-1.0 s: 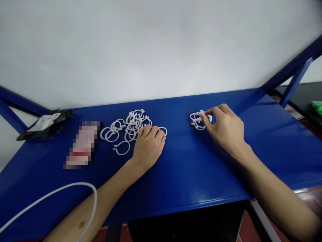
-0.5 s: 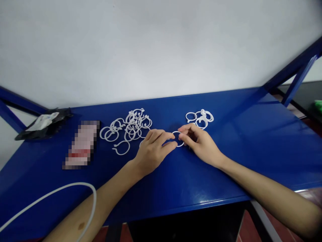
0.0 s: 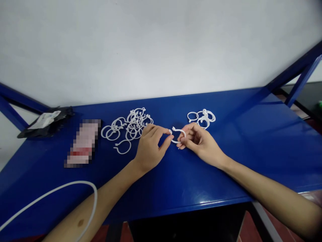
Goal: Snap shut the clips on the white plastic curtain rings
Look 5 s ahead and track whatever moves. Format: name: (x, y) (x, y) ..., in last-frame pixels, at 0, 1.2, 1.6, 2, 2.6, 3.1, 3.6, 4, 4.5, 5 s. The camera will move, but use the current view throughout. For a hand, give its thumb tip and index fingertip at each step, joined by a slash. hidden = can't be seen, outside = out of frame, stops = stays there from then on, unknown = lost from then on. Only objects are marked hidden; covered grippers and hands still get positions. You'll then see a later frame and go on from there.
white plastic curtain ring: (178, 136) (176, 141) (198, 120) (197, 121) hidden hidden hidden hidden hidden hidden
white plastic curtain ring: hidden hidden (151, 140) (157, 142) (175, 144) (176, 143) (177, 145) (183, 132) (199, 122) hidden
white plastic curtain ring: hidden hidden hidden hidden hidden (144, 131) (144, 131) (153, 134) (164, 137) (176, 140)
left hand: (171, 135)/(170, 135) (174, 141)/(176, 140) (151, 140)/(159, 136) (159, 135)/(160, 134) (171, 141)/(171, 138) (173, 142)/(177, 140) (176, 145)/(179, 147) (164, 135)/(166, 130) (152, 133)/(155, 132) (173, 151)/(176, 154)
right hand: (180, 139)/(182, 134) (180, 142)/(179, 144) (198, 119)/(197, 117) (192, 125)/(191, 120) (180, 144)/(176, 144) (179, 145)/(179, 147) (180, 147)/(178, 150) (184, 135)/(183, 134) (196, 121)/(197, 117) (179, 144)/(170, 142)

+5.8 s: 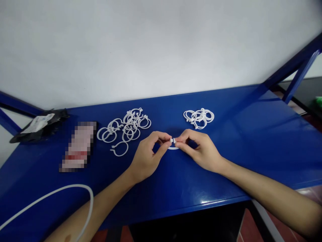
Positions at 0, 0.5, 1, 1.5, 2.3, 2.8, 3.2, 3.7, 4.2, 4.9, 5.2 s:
white plastic curtain ring: (173, 144) (174, 149) (200, 110) (203, 115) hidden hidden hidden hidden hidden hidden hidden
white plastic curtain ring: hidden hidden hidden (143, 124) (170, 143) (172, 144) (173, 152) (173, 148) (194, 120) (188, 122) (188, 122)
white plastic curtain ring: (145, 123) (145, 123) (145, 123) (147, 124) (151, 125) (151, 125) (151, 125) (151, 125) (152, 125) (169, 135) (170, 138)
left hand: (169, 142)/(171, 139) (171, 150)/(175, 154) (151, 127)/(151, 120) (148, 127)/(147, 128) (174, 150)/(172, 154) (170, 144)/(170, 143) (170, 150)/(172, 153) (171, 147)/(172, 145) (155, 132)/(154, 131) (171, 146)/(172, 148) (164, 139)/(164, 134)
right hand: (176, 144)/(176, 144) (179, 152)/(177, 157) (199, 115)/(197, 114) (202, 115)/(198, 112) (176, 144)/(174, 144) (176, 149)/(173, 146) (177, 153)/(176, 156) (175, 150)/(175, 149) (195, 123)/(190, 119) (176, 142)/(174, 143) (177, 142)/(175, 143)

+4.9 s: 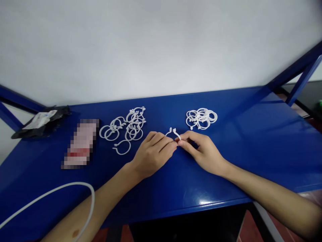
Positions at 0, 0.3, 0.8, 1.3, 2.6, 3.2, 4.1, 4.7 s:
white plastic curtain ring: (173, 135) (174, 138) (176, 143) (178, 152) (200, 131) stops
white plastic curtain ring: hidden hidden hidden hidden hidden (170, 136) (176, 138) (176, 147)
white plastic curtain ring: hidden hidden hidden hidden hidden (165, 139) (153, 137) (145, 136)
left hand: (174, 146)/(175, 148) (167, 139)/(168, 134) (173, 144)/(174, 143) (174, 149)/(177, 154) (142, 126)/(145, 117) (167, 140)/(175, 134) (165, 135)/(166, 127) (174, 143)/(173, 139)
right hand: (179, 142)/(177, 143) (181, 142)/(178, 142) (179, 148)/(177, 146) (179, 154)/(180, 158) (189, 131)/(190, 128) (178, 145)/(174, 132) (180, 139)/(178, 138) (179, 144)/(176, 142)

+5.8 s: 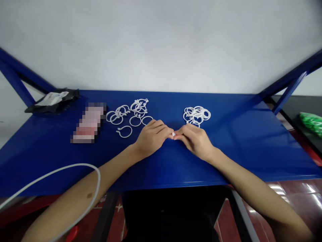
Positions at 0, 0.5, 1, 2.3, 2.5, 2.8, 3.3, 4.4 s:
white plastic curtain ring: (174, 134) (204, 119) (204, 123) (205, 125) (205, 125) (205, 125) (205, 125) hidden
white plastic curtain ring: (147, 121) (155, 122) (163, 124) (172, 133) (172, 134) (173, 133) (210, 119) (208, 123)
left hand: (173, 134)/(172, 135) (156, 123)/(156, 120) (161, 126)/(168, 123) (169, 130)/(170, 130) (168, 130)/(171, 131) (172, 132)/(173, 132) (149, 116)/(147, 113) (148, 115)/(149, 109)
right hand: (176, 137)/(174, 137) (203, 116)/(201, 116) (198, 114)/(197, 114) (176, 135)/(172, 136) (177, 136)/(171, 138) (178, 136)/(172, 137) (210, 115)/(206, 117) (179, 130)/(175, 126)

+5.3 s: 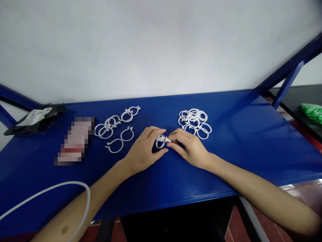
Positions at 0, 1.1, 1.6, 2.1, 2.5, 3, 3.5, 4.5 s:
white plastic curtain ring: (164, 139) (171, 146) (168, 139) (167, 145) (183, 131) (203, 123) hidden hidden
white plastic curtain ring: (160, 143) (148, 134) (148, 132) (147, 130) (148, 131) (148, 131) (160, 135) (168, 146)
left hand: (165, 147)/(166, 133) (147, 130)/(152, 129) (162, 143)/(164, 135) (163, 143)/(165, 149) (163, 138)/(160, 130) (152, 135)/(151, 132) (159, 138)/(161, 138) (167, 147)/(172, 145)
right hand: (169, 145)/(167, 142) (171, 141)/(169, 141) (173, 142)/(168, 138) (172, 149)/(170, 150) (186, 128)/(180, 125) (206, 121)/(205, 122) (184, 130)/(183, 124) (173, 148)/(169, 148)

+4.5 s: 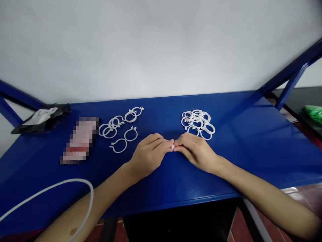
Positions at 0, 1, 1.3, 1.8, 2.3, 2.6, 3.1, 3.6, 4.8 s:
white plastic curtain ring: (173, 146) (205, 121) hidden hidden hidden hidden hidden hidden hidden
white plastic curtain ring: (131, 134) (146, 128) (167, 137) (170, 144) (171, 145) (171, 146) (173, 149) (191, 125) hidden
white plastic curtain ring: (130, 116) (130, 116) (130, 116) (130, 116) (130, 116) (130, 116) (130, 116) (130, 116) (167, 135)
left hand: (171, 147)/(176, 145) (145, 131)/(150, 125) (162, 138)/(166, 135) (169, 142)/(169, 142) (170, 143)/(171, 144) (170, 143)/(170, 145) (170, 146)/(170, 149) (151, 126)/(151, 118) (166, 145)/(173, 144)
right hand: (177, 149)/(172, 148) (204, 118)/(200, 119) (182, 140)/(177, 133) (175, 146)/(173, 145) (176, 147)/(171, 145) (176, 148)/(172, 147) (176, 150)/(174, 152) (190, 124)/(188, 124) (176, 142)/(173, 136)

